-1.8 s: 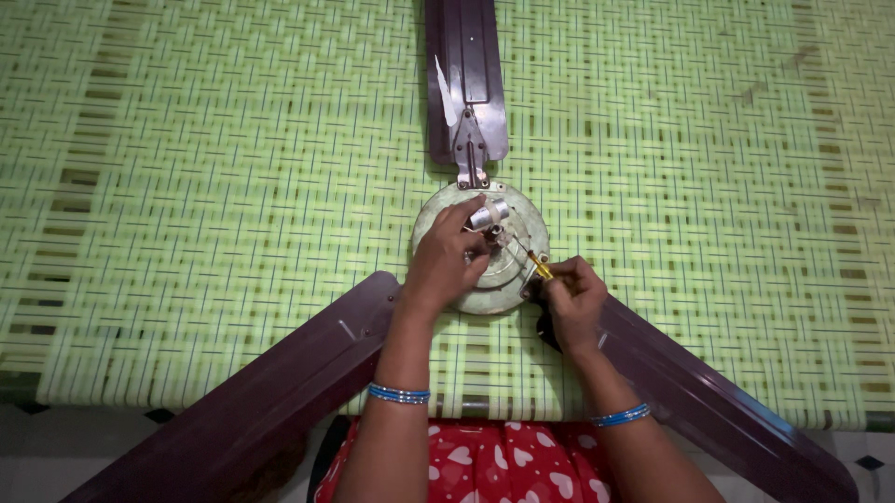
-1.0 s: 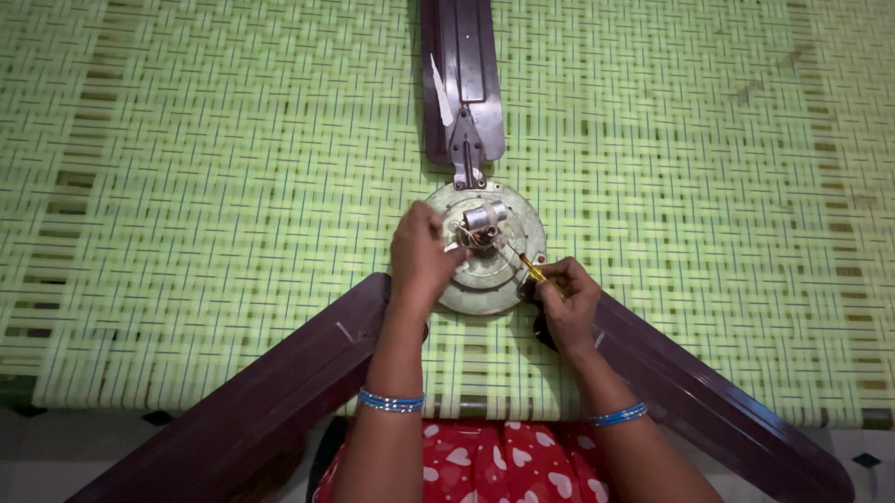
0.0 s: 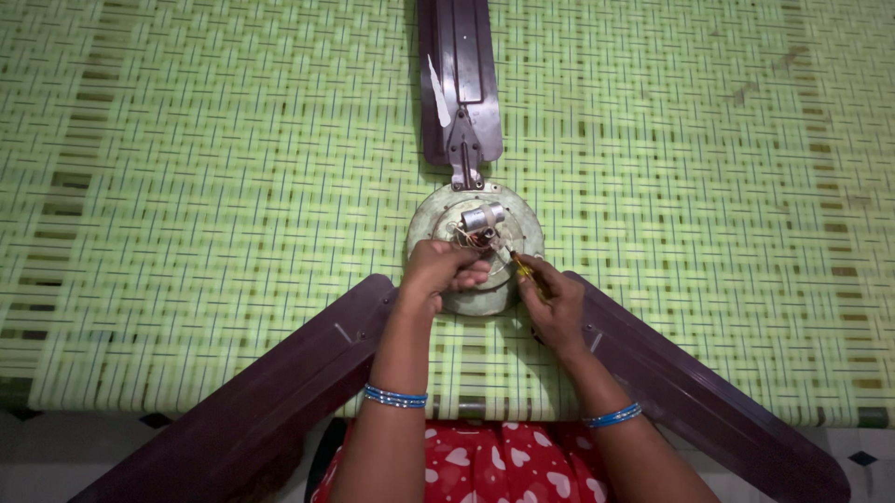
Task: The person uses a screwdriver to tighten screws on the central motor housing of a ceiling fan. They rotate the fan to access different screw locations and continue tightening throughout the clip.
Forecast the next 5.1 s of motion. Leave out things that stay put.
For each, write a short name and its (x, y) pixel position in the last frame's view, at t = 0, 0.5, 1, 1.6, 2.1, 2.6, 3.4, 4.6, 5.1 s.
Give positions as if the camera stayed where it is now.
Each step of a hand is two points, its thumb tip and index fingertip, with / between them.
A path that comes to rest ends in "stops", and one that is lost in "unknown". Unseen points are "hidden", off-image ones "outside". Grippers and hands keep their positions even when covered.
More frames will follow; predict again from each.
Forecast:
yellow-handled screwdriver: (522, 267) (505, 293) (531, 274) (523, 274) (530, 278) (529, 278) (521, 272) (518, 269) (562, 246)
left hand: (472, 254)/(477, 259) (476, 257)/(480, 261) (472, 256)/(473, 259) (479, 256)/(481, 256) (480, 264)/(498, 213) (470, 259)/(497, 215) (477, 258)/(483, 192) (465, 247)/(478, 194) (488, 263)/(481, 195)
right hand: (522, 278)/(522, 255) (501, 299)/(498, 277) (541, 285)/(535, 272) (527, 288)/(529, 271) (538, 290)/(533, 277) (536, 290)/(530, 277) (521, 292)/(517, 264) (523, 274)/(515, 269) (572, 258)/(568, 247)

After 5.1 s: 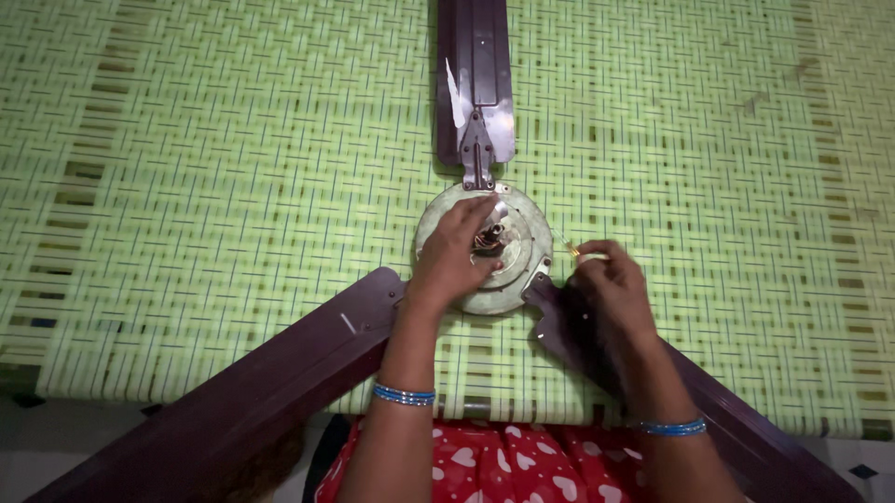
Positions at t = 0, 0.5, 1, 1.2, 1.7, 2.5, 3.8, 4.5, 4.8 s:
yellow-handled screwdriver: (573, 251) (573, 268) (570, 292) (572, 283) (574, 287) (574, 282) (594, 261) (575, 265) (572, 268)
left hand: (499, 266)/(494, 198) (507, 253)/(496, 191) (502, 259)/(489, 189) (500, 252)/(479, 179) (505, 253)/(449, 195) (504, 253)/(462, 195) (510, 276)/(435, 197) stops
right hand: (583, 264)/(578, 253) (574, 279)/(580, 266) (575, 296)/(571, 284) (574, 288)/(572, 280) (578, 292)/(575, 285) (571, 284)/(573, 271) (587, 255)/(586, 258) (557, 266)/(569, 266) (550, 265)/(563, 267)

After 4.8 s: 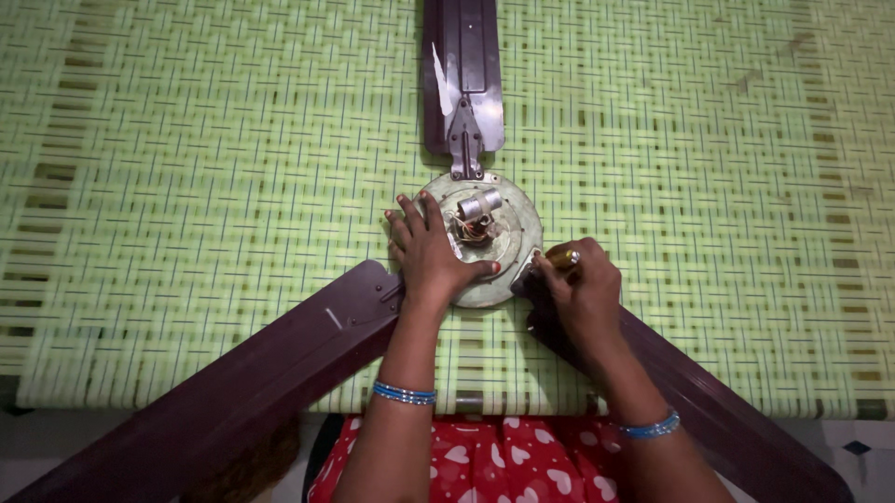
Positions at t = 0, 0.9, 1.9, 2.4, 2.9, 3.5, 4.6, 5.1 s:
yellow-handled screwdriver: (559, 261) (551, 268) (562, 267) (561, 268) (558, 290) stops
right hand: (537, 258)/(550, 260) (543, 276)/(548, 254) (571, 254)/(563, 261) (568, 261)/(562, 260) (553, 299)/(552, 279) (557, 307)/(556, 290) stops

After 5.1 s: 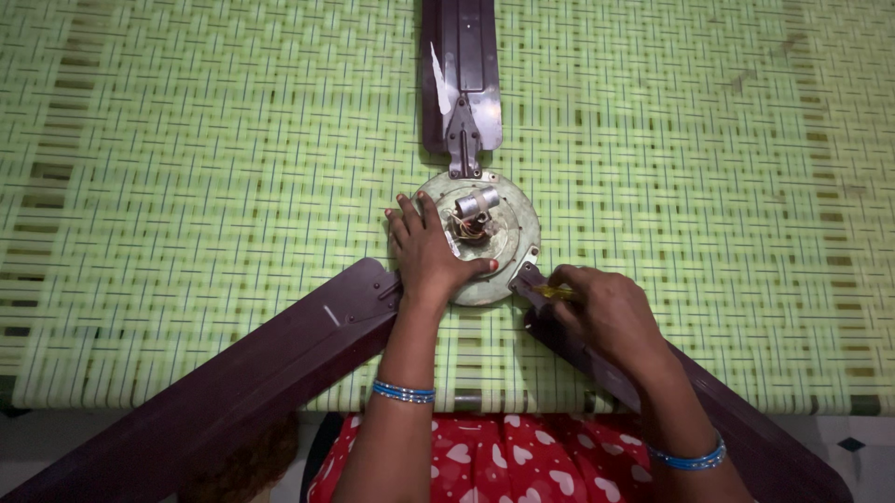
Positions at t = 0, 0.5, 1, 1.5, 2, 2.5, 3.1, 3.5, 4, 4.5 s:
yellow-handled screwdriver: (557, 292) (554, 293) (544, 291) (545, 295) (551, 297) (554, 280) (566, 276) (563, 285) stops
left hand: (495, 267)/(418, 193) (494, 269)/(419, 193) (479, 266)/(410, 190) (478, 267)/(414, 193) (476, 266)/(412, 194) (476, 266)/(413, 193) (479, 266)/(414, 193) (477, 261)/(405, 193) (459, 248)/(416, 235) (462, 241)/(409, 218)
right hand: (557, 306)/(557, 288) (552, 305)/(551, 286) (527, 324)/(523, 279) (530, 305)/(543, 307) (541, 308)/(544, 291) (533, 285)/(541, 281) (565, 270)/(583, 256) (557, 289)/(560, 275) (573, 302)/(567, 295) (568, 299)/(576, 289)

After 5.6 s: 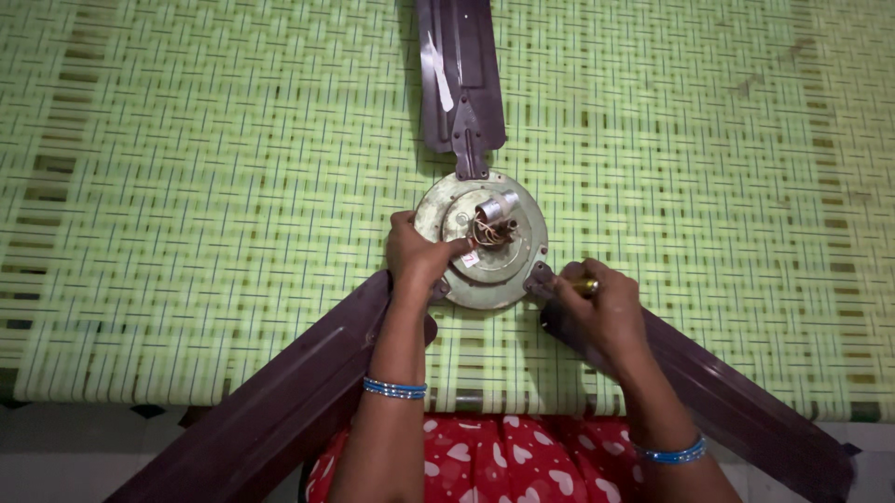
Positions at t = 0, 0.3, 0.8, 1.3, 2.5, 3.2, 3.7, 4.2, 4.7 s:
right hand: (558, 282)/(563, 282) (550, 298)/(558, 299) (567, 273)/(579, 271) (599, 257)/(598, 270) (588, 274)/(593, 262) (582, 282)/(574, 265) (579, 270)/(587, 278) (583, 282)/(576, 272) (577, 273)/(588, 261)

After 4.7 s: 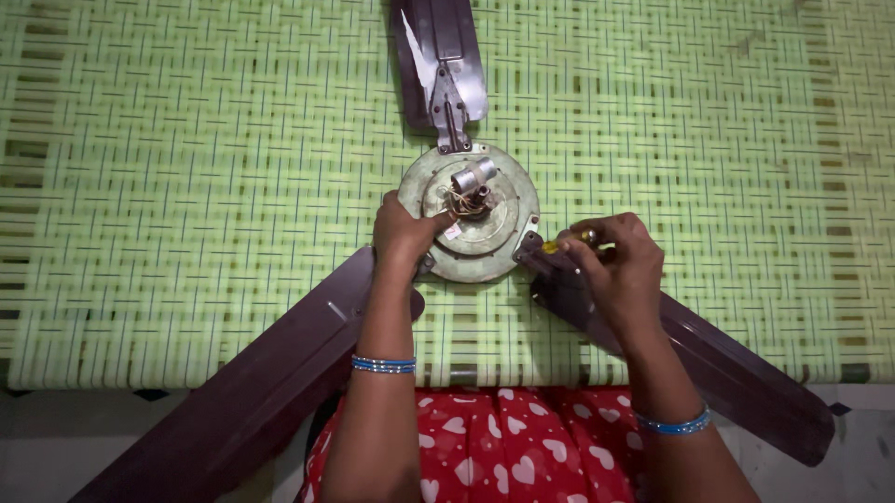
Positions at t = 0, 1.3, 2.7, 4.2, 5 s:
yellow-handled screwdriver: (565, 243) (557, 243) (566, 238) (570, 267) (549, 274)
left hand: (453, 219)/(412, 201) (451, 220)/(410, 201) (444, 218)/(393, 181) (450, 216)/(390, 195) (449, 215)/(397, 198)
right hand: (567, 243)/(578, 232) (563, 240)/(577, 232) (594, 228)/(594, 215) (594, 280)/(604, 268) (561, 292)/(573, 278)

